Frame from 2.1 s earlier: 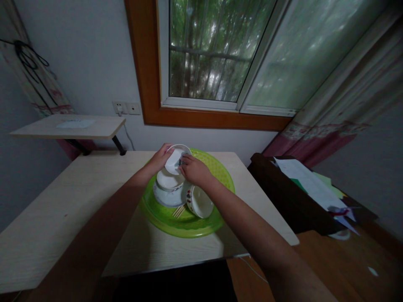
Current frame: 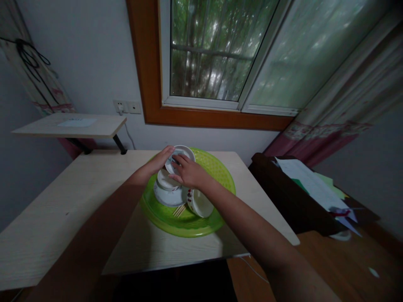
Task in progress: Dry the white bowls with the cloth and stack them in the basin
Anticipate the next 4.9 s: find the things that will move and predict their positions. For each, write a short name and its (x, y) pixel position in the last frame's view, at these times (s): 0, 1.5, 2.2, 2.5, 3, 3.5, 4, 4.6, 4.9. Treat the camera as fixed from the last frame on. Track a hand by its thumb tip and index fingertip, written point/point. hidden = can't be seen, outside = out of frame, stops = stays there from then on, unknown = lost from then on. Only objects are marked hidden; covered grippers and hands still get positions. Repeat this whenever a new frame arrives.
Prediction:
white floral bowl: (180, 159) (183, 156) (173, 159) (176, 157) (177, 155) (172, 152) (174, 156) (176, 156) (179, 155)
gray-blue cloth: (176, 157) (171, 164) (180, 160) (178, 161) (169, 162) (184, 158) (208, 147) (191, 152) (192, 156)
left hand: (174, 149)/(176, 151) (174, 148)/(178, 144) (173, 148)/(174, 146) (173, 148)/(175, 142) (172, 147)/(175, 141) (166, 142)/(168, 137) (167, 152)/(172, 144) (169, 153)/(175, 146) (168, 159)/(177, 148)
right hand: (170, 177)/(171, 163) (172, 175)/(171, 160) (180, 170)/(180, 169) (180, 172)/(176, 169) (175, 179)/(167, 171) (192, 162)/(188, 159) (211, 149)/(215, 143) (188, 156)/(186, 147) (183, 163)/(184, 149)

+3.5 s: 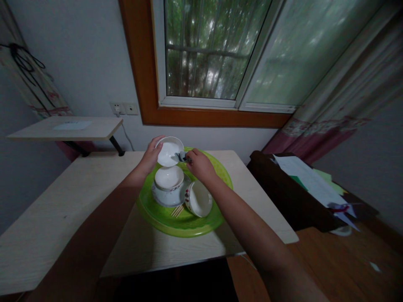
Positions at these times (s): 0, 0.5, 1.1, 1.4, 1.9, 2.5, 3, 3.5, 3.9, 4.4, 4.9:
white floral bowl: (169, 152) (172, 157) (173, 156) (176, 155) (179, 156) (180, 154) (182, 156) (180, 155) (182, 155) (181, 155) (178, 154)
gray-blue cloth: (181, 158) (205, 147) (188, 152) (190, 155) (194, 154) (191, 153) (197, 152) (191, 153) (196, 151) (193, 152) (183, 155)
left hand: (163, 143)/(165, 137) (164, 152)/(170, 144) (167, 154)/(173, 146) (166, 160)/(174, 148) (171, 157)/(172, 143) (167, 159)/(174, 148) (172, 156)/(174, 149) (167, 158)/(173, 151) (170, 155)/(173, 145) (168, 158)/(174, 150) (168, 156)/(172, 148)
right hand: (189, 162)/(186, 159) (209, 149)/(213, 142) (185, 156)/(184, 146) (180, 163)/(182, 149) (191, 157)/(186, 152) (194, 159)/(188, 144) (193, 156)/(189, 147) (193, 160)/(188, 145) (195, 156)/(189, 145) (194, 159)/(189, 144) (188, 157)/(181, 144)

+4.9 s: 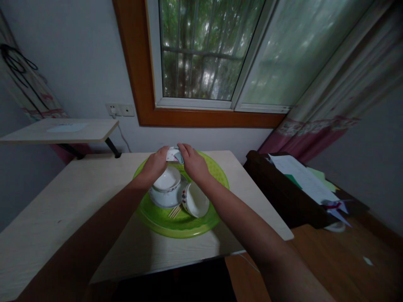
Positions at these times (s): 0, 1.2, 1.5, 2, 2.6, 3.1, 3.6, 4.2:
gray-blue cloth: (179, 156) (191, 152) (179, 157) (186, 152) (193, 153) (192, 154) (183, 154) (192, 153)
right hand: (185, 158)/(178, 145) (191, 159)/(187, 146) (185, 158)/(176, 144) (187, 159)/(184, 143) (189, 158)/(185, 153) (188, 158)/(185, 153) (188, 157)/(183, 148) (190, 157)/(186, 150)

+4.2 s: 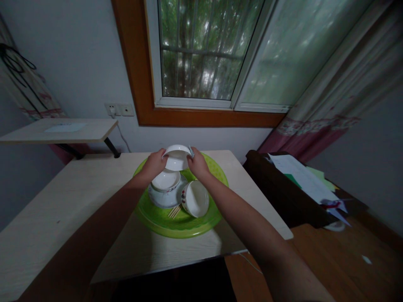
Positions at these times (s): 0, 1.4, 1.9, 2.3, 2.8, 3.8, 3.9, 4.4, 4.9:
left hand: (167, 156)/(168, 156) (164, 158)/(167, 155) (161, 155)/(167, 149) (167, 157)/(167, 150) (167, 155)/(172, 149) (173, 160)/(169, 144) (172, 160)/(168, 144) (172, 162)/(166, 142) (174, 163)/(169, 142)
right hand: (189, 157)/(186, 150) (188, 160)/(182, 147) (181, 162)/(183, 144) (184, 151)/(179, 152) (181, 155)/(177, 157) (180, 157)/(188, 147) (181, 156)/(186, 147) (192, 148)/(191, 152) (190, 148)/(191, 149)

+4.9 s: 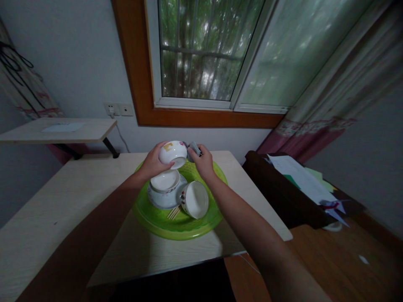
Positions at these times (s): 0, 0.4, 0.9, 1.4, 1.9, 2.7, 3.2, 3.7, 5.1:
gray-blue cloth: (194, 151) (184, 150) (188, 160) (179, 147) (180, 147) (180, 147) (179, 145) (182, 153) (180, 157)
left hand: (173, 163)/(169, 143) (173, 163)/(169, 143) (173, 163)/(169, 143) (173, 164)/(172, 144) (171, 165)/(172, 146) (171, 163)/(169, 143) (171, 162)/(167, 142) (171, 160)/(166, 141) (168, 156)/(160, 137)
right hand: (190, 149)/(190, 149) (180, 157)/(175, 151) (189, 149)/(191, 143) (179, 158)/(173, 147) (181, 157)/(175, 147) (181, 155)/(177, 145) (174, 162)/(168, 146) (178, 160)/(180, 140) (183, 154)/(181, 142)

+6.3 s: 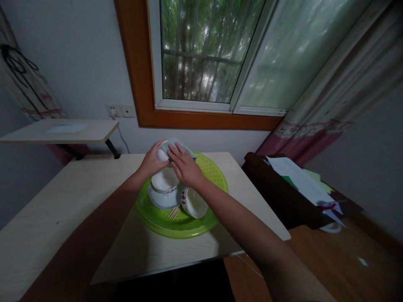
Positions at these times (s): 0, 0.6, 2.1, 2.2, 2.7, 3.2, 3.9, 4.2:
gray-blue cloth: (177, 148) (187, 156) (187, 151) (188, 152) (186, 151) (173, 150) (181, 148) (177, 147)
left hand: (170, 160)/(166, 142) (169, 160)/(162, 140) (171, 162)/(162, 149) (171, 162)/(161, 148) (171, 164)/(166, 149) stops
right hand: (172, 166)/(165, 151) (174, 162)/(184, 144) (176, 163)/(186, 141) (176, 162)/(187, 141) (179, 160)/(183, 142) (173, 167)/(170, 149) (180, 158)/(177, 144) (175, 162)/(170, 148)

